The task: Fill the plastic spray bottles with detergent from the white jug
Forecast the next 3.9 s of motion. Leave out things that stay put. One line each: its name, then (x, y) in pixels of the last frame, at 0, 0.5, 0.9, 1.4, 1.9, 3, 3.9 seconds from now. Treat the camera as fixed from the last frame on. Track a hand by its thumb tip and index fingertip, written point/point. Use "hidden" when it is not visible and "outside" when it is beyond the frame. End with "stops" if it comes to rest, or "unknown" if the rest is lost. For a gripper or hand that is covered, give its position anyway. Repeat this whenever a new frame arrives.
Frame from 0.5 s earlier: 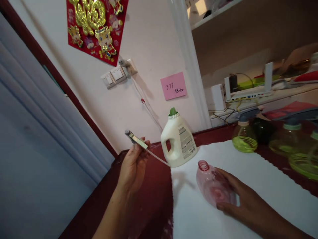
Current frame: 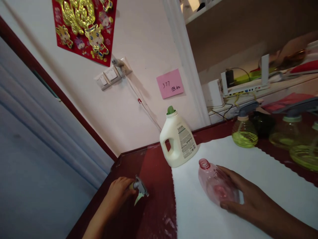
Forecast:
gray and green trigger spray head with tube: (140, 188) (141, 195) stops
white detergent jug with green spout: (178, 139) (178, 139) (178, 139) (179, 138) (156, 143) (165, 165) (157, 159)
left hand: (136, 190)/(137, 187) (139, 198)/(139, 193) (153, 159)/(150, 149) (171, 135)/(168, 138) (145, 138)/(139, 135) (151, 172)/(165, 152) (146, 170)/(164, 154)
right hand: (222, 197)/(216, 168) (222, 196)/(215, 165) (219, 194)/(215, 164) (220, 197)/(213, 163) stops

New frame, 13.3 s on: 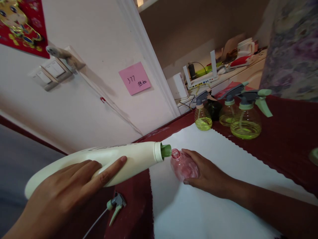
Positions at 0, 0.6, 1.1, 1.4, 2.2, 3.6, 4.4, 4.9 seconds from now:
white detergent jug with green spout: (101, 167) (102, 166) (102, 166) (102, 166) (102, 166) (104, 167) (118, 147) (139, 132)
left hand: (108, 187)/(122, 159) (105, 185)/(122, 158) (102, 184)/(122, 159) (105, 185)/(123, 159) (97, 180)/(122, 159) (109, 187)/(122, 159) (110, 144)/(103, 130) (129, 132)/(121, 126)

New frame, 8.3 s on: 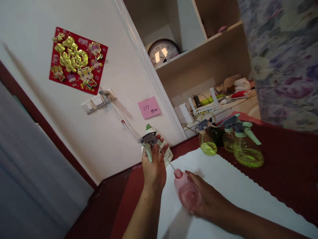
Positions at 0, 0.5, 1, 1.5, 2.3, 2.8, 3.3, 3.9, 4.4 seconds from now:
pink translucent spray bottle: (187, 192) (187, 191) (191, 193) (188, 198) (187, 203) (187, 202) (184, 200) stops
gray and green trigger spray head with tube: (149, 140) (167, 161) (172, 170) (175, 170) (172, 170) (171, 168) stops
left hand: (156, 141)/(155, 137) (174, 163)/(171, 157) (180, 170)/(176, 165) (182, 174)/(181, 166) (184, 181)/(182, 170) (184, 178)/(179, 166) (180, 174)/(183, 170) (177, 176)/(184, 172) (177, 176)/(184, 171)
right hand: (193, 207)/(184, 172) (195, 212)/(184, 170) (196, 212)/(186, 171) (189, 176)/(183, 156) (177, 169)/(179, 172) (178, 169)/(179, 172) stops

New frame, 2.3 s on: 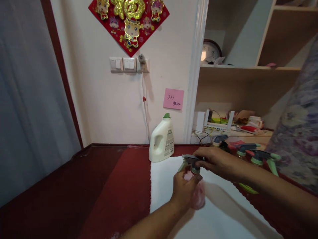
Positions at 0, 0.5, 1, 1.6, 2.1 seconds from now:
left hand: (201, 176)/(198, 166) (203, 174)/(195, 162) (201, 169)/(201, 167) stops

